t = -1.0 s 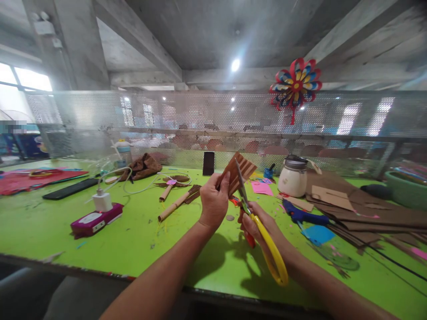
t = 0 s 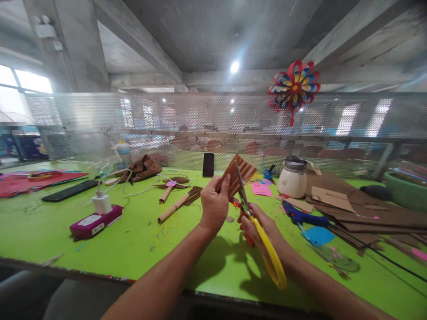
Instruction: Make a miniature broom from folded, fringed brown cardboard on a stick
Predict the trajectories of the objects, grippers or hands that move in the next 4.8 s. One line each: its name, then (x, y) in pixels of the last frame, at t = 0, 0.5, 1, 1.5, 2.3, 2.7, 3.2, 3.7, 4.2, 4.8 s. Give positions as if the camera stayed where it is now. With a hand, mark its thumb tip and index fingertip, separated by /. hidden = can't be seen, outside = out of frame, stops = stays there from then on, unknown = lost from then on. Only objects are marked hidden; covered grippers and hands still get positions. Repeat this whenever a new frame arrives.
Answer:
pleated brown cardboard piece: (236, 175) (233, 174) (234, 174) (233, 175) (235, 178) (240, 181) stops
left hand: (230, 177)/(231, 186) (228, 177)/(228, 187) (227, 176)/(229, 184) (227, 176)/(226, 188) (231, 177)/(228, 190) (236, 181)/(233, 193) (238, 182)/(237, 193) (239, 181)/(235, 194) (239, 180)/(233, 194) (239, 180)/(231, 193)
right hand: (241, 218)/(239, 216) (240, 218)/(238, 215) (241, 217)/(239, 215) (245, 213)/(238, 218) (245, 211)/(243, 220) (248, 208)/(244, 217) (251, 205)/(245, 217) stops

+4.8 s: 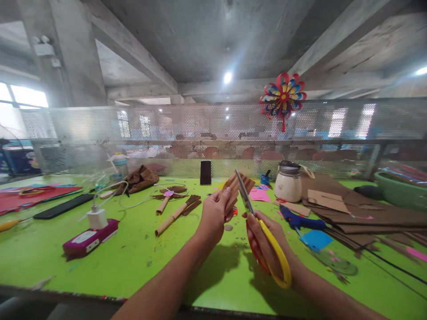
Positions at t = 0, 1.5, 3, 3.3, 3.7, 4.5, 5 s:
pleated brown cardboard piece: (235, 188) (241, 206) (251, 212) (249, 216) (249, 218) (253, 212) (251, 213)
scissors with yellow and red handles: (256, 228) (267, 223) (271, 232) stops
left hand: (235, 189)/(228, 201) (238, 199)/(240, 210) (251, 208)/(250, 216) (250, 205)/(243, 212) (251, 209)/(248, 217) (254, 213)/(252, 216) (247, 211)/(249, 215)
right hand: (246, 215)/(246, 225) (265, 220)/(267, 213) (253, 216)/(248, 215) (252, 220)/(247, 220) (251, 219)/(250, 222) (255, 214)/(252, 215) (253, 209)/(251, 215)

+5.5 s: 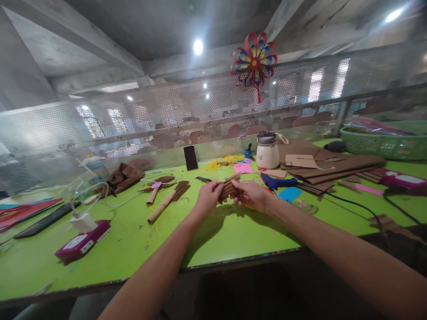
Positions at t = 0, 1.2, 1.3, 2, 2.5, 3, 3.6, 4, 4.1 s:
left hand: (224, 186)/(227, 188) (226, 185)/(224, 187) (228, 186)/(225, 186) (228, 188)/(227, 190) (226, 186)/(222, 184) (224, 185)/(221, 183) (221, 182)/(220, 183) stops
right hand: (231, 183)/(229, 191) (230, 191)/(231, 190) (231, 191)/(231, 187) (232, 191)/(230, 187) (233, 193)/(227, 181) (235, 182)/(230, 176) (233, 183)/(236, 187) stops

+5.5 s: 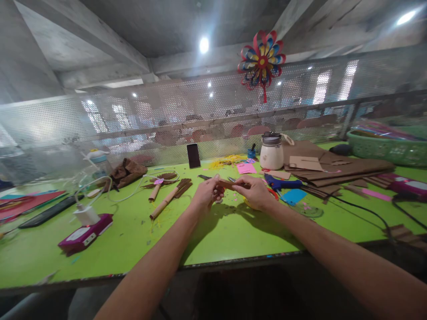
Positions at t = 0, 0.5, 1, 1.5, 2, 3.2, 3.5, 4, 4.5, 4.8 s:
left hand: (222, 176)/(224, 185) (227, 183)/(226, 186) (228, 182)/(226, 187) (230, 184)/(227, 187) (228, 183)/(228, 187) (230, 185)/(227, 187) (229, 185)/(229, 181) (222, 181)/(222, 180) (225, 180)/(223, 180) (226, 184)/(225, 182)
right hand: (233, 187)/(233, 189) (235, 182)/(234, 178) (236, 182)/(234, 178) (239, 180)/(235, 178) (236, 182)/(234, 187) (236, 184)/(231, 183) (235, 188)/(229, 185) (241, 177)/(241, 177) (230, 190)/(233, 194) (234, 185)/(236, 188)

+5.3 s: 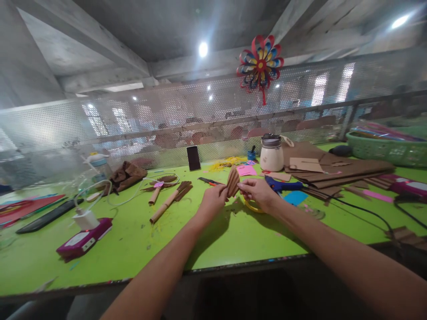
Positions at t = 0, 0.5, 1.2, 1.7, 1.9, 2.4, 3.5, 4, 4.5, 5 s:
left hand: (228, 191)/(233, 194) (230, 193)/(234, 199) (232, 194)/(236, 200) (232, 192)/(234, 194) (230, 194)/(233, 196) (231, 196)/(234, 196) (229, 191)/(235, 196) (233, 193)/(239, 192) (235, 194)/(241, 194) (235, 198)/(241, 201)

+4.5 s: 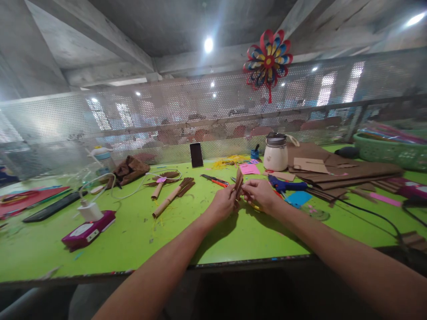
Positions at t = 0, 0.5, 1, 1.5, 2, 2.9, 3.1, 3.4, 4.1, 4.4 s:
pleated brown cardboard piece: (238, 185) (238, 187) (239, 184) (238, 183) (238, 182) (241, 183) (242, 186) (242, 186) (234, 179) (243, 177)
left hand: (238, 191)/(244, 191) (238, 196)/(244, 199) (242, 195)/(244, 197) (240, 193)/(244, 192) (240, 187)/(243, 195) (239, 190)/(245, 195) (242, 190)/(245, 198) (244, 190)/(244, 201) (236, 184)/(239, 190) (241, 187)/(246, 193)
right hand: (240, 188)/(244, 192) (240, 190)/(243, 194) (240, 189)/(244, 193) (240, 189)/(243, 194) (240, 189)/(239, 170) (235, 189)/(235, 189) (239, 185)/(243, 189) (241, 183)/(243, 185) (252, 169)/(252, 175) (239, 186)/(239, 186)

